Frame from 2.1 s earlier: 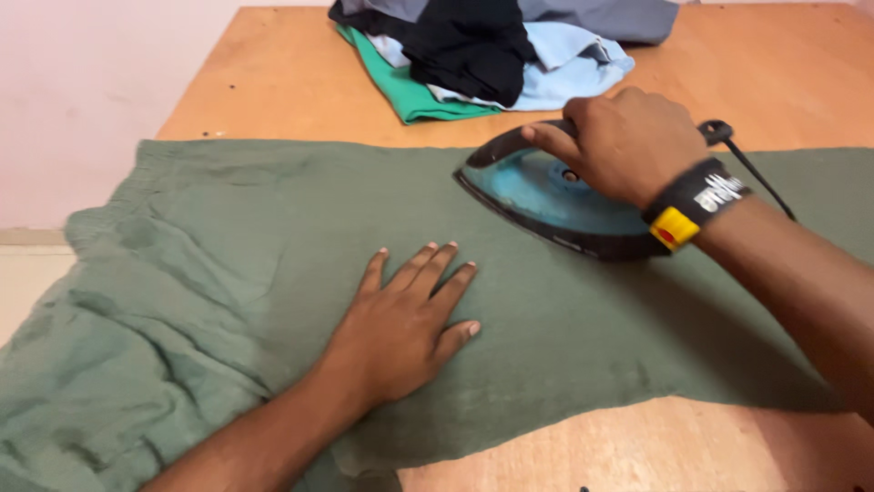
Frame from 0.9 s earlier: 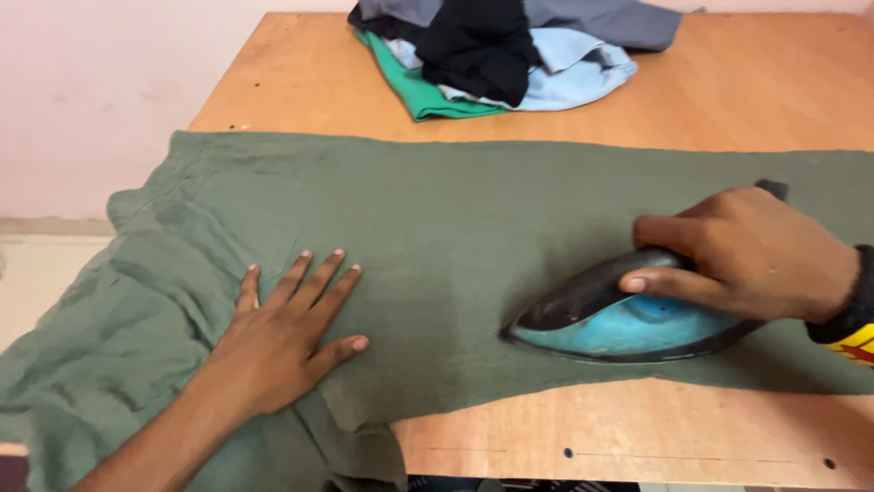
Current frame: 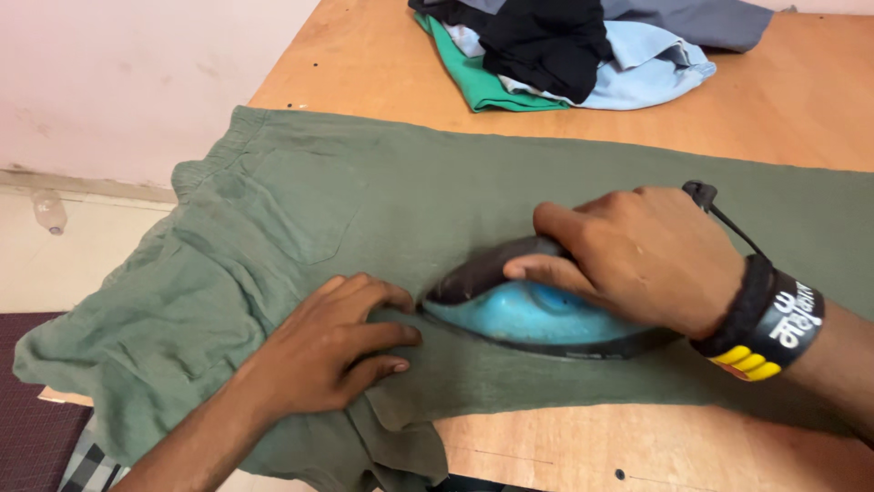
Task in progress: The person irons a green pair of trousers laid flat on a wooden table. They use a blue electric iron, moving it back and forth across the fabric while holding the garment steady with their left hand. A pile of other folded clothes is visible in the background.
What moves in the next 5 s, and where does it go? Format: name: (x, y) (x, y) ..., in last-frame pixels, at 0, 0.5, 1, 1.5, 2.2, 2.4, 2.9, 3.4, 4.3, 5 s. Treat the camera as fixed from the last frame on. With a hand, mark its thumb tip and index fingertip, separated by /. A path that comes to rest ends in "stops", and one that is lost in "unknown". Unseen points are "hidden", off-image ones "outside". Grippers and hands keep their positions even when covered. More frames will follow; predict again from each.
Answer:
blue and black electric iron: (546, 303) (501, 184) (500, 169) (502, 178) (476, 138) (511, 168) (589, 204) (524, 129) (572, 339) (450, 170)
right hand: (514, 273)/(568, 241) (455, 133)/(510, 127) (455, 112)/(507, 116) (478, 113)/(511, 99) (445, 70)/(471, 55) (488, 104)/(517, 92) (577, 140)/(606, 128) (507, 65)/(538, 57) (552, 287)/(553, 254) (411, 111)/(448, 99)

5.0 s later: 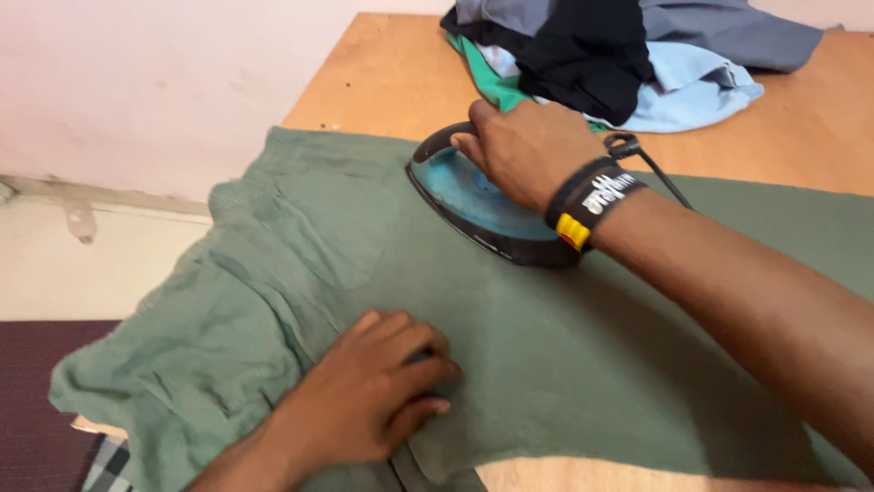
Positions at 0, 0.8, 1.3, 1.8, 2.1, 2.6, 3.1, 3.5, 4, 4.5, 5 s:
blue and black electric iron: (492, 200) (513, 273) (644, 406) (561, 272) (525, 212) (501, 174) (578, 289) (639, 417) (680, 400) (699, 280) (704, 220)
left hand: (441, 414)/(450, 387) (433, 401)/(438, 376) (431, 396)/(439, 330) (433, 206)/(414, 163) (426, 203)/(407, 162) (421, 207)/(412, 169) (420, 201)/(411, 164) (420, 201)/(411, 163) (528, 297)/(516, 226) (532, 303)/(513, 230) (543, 217)/(513, 186)
right hand: (455, 141)/(491, 129) (470, 221)/(494, 201) (614, 358)/(615, 310) (527, 207)/(568, 196) (498, 141)/(540, 135) (472, 110)/(509, 100) (548, 237)/(573, 216) (619, 380)/(629, 341) (679, 348)/(706, 314) (690, 211)/(740, 202) (691, 145)/(744, 157)

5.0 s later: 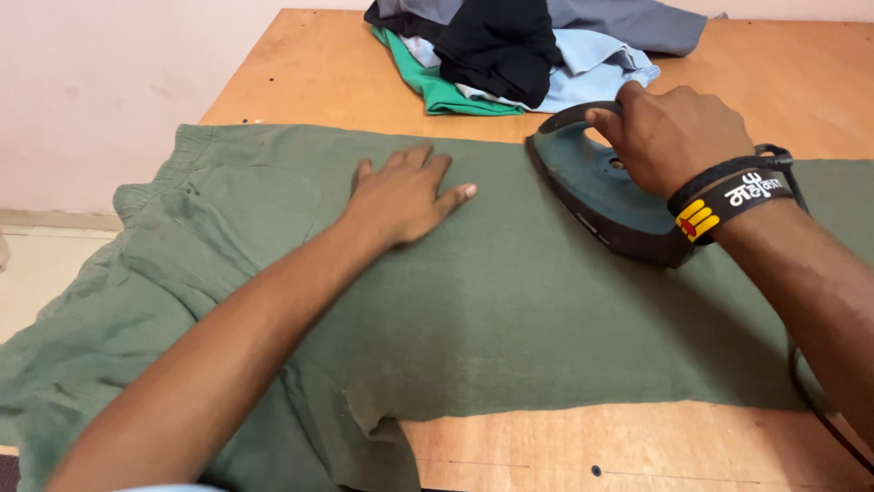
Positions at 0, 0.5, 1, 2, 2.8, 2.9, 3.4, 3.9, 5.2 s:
blue and black electric iron: (609, 186) (578, 171) (802, 186) outside outside outside (819, 262) (708, 315) outside
left hand: (466, 192)/(440, 165) (463, 184)/(442, 142) (455, 183)/(435, 140) (454, 179)/(436, 136) (453, 187)/(437, 140) (459, 186)/(443, 135) (490, 292)/(491, 229) (497, 292)/(490, 221) (482, 294)/(493, 229)
right hand: (592, 115)/(639, 126) (558, 101)/(599, 105) (809, 107)/(856, 119) outside outside outside (838, 164)/(851, 174) (671, 260)/(711, 247) outside

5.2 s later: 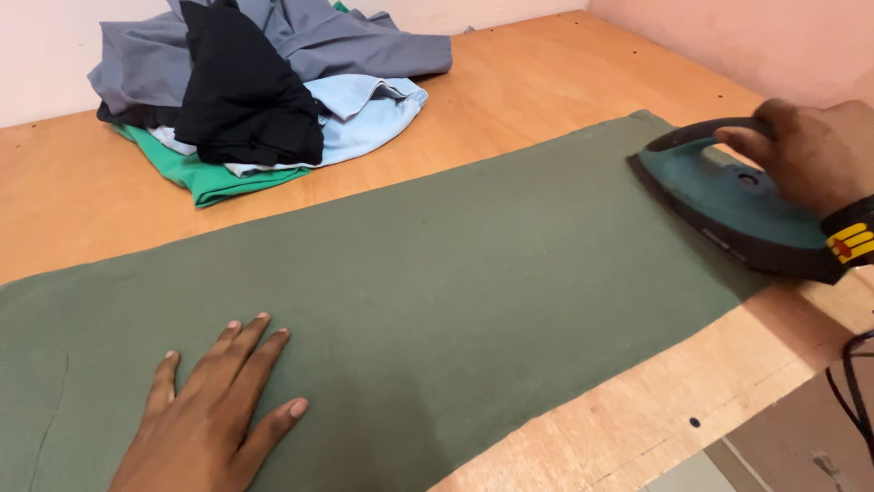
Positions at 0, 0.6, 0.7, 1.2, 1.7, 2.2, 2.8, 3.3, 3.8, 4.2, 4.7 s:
blue and black electric iron: (735, 200) (771, 176) (763, 168) (718, 142) (728, 146) (776, 172) (692, 148) (684, 127) (575, 189) (507, 242) (483, 257)
left hand: (296, 403)/(278, 330) (296, 418)/(272, 338) (299, 418)/(273, 333) (281, 402)/(262, 365) (307, 416)/(286, 334) (298, 409)/(282, 336) (285, 420)/(256, 344) (282, 395)/(265, 337) (209, 353)/(177, 302) (220, 364)/(182, 307) (218, 361)/(181, 306)
right hand: (726, 135)/(770, 138) (763, 106)/(809, 109) (763, 101)/(804, 103) (717, 78)/(751, 90) (725, 77)/(762, 89) (774, 102)/(810, 115) (681, 83)/(720, 90) (679, 64)/(716, 76) (550, 117)/(590, 127) (471, 202)/(525, 180) (450, 224)/(509, 197)

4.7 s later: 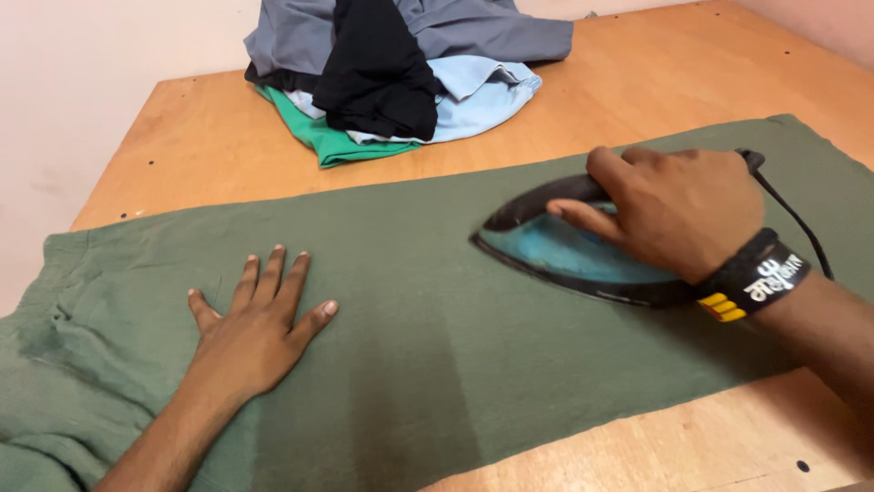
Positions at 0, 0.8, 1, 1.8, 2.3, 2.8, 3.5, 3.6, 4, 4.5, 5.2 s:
blue and black electric iron: (590, 246) (525, 319) (501, 334) (437, 209) (525, 193) (690, 170) (790, 168) (788, 172) (757, 201) (607, 310) (628, 380)
left hand: (329, 308)/(301, 256) (326, 308)/(297, 256) (323, 306)/(293, 256) (321, 302)/(285, 258) stops
right hand: (562, 208)/(627, 188) (490, 297)/(560, 255) (465, 312)/(538, 266) (392, 166)/(453, 149) (489, 146)/(549, 138) (657, 123)/(714, 138) (770, 135)/(797, 148) (775, 138)/(801, 147) (746, 180)/(786, 163) (578, 295)/(630, 247) (604, 362)/(656, 304)

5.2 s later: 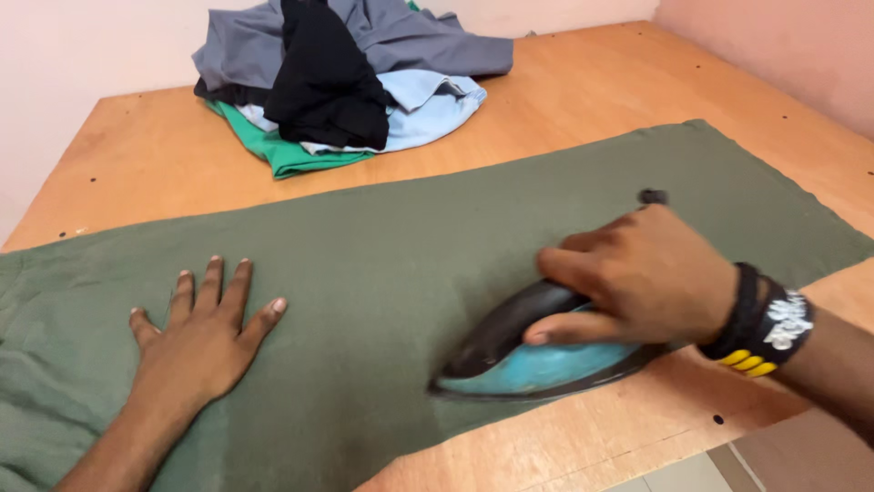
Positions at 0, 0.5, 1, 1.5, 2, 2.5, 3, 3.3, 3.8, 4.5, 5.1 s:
blue and black electric iron: (553, 347) (752, 248) (808, 228) (670, 265) (553, 280) (684, 190) (717, 170) (715, 176) (710, 168) (458, 203) (555, 160)
left hand: (275, 303)/(240, 259) (272, 305)/(236, 263) (275, 305)/(240, 268) (283, 301)/(247, 264) (281, 303)/(247, 263) (273, 307)/(237, 265) (272, 309)/(236, 260) (270, 297)/(233, 255) (281, 304)/(250, 267) (283, 307)/(256, 270) (275, 310)/(246, 273)
right hand: (531, 332)/(574, 280) (752, 229)/(772, 207) (818, 198)/(841, 189) (653, 233)/(682, 211) (533, 235)/(571, 213) (687, 139)/(713, 130) (724, 108)/(749, 122) (724, 110)/(740, 126) (714, 107)/(734, 127) (426, 150)/(470, 155) (541, 103)/(579, 113)

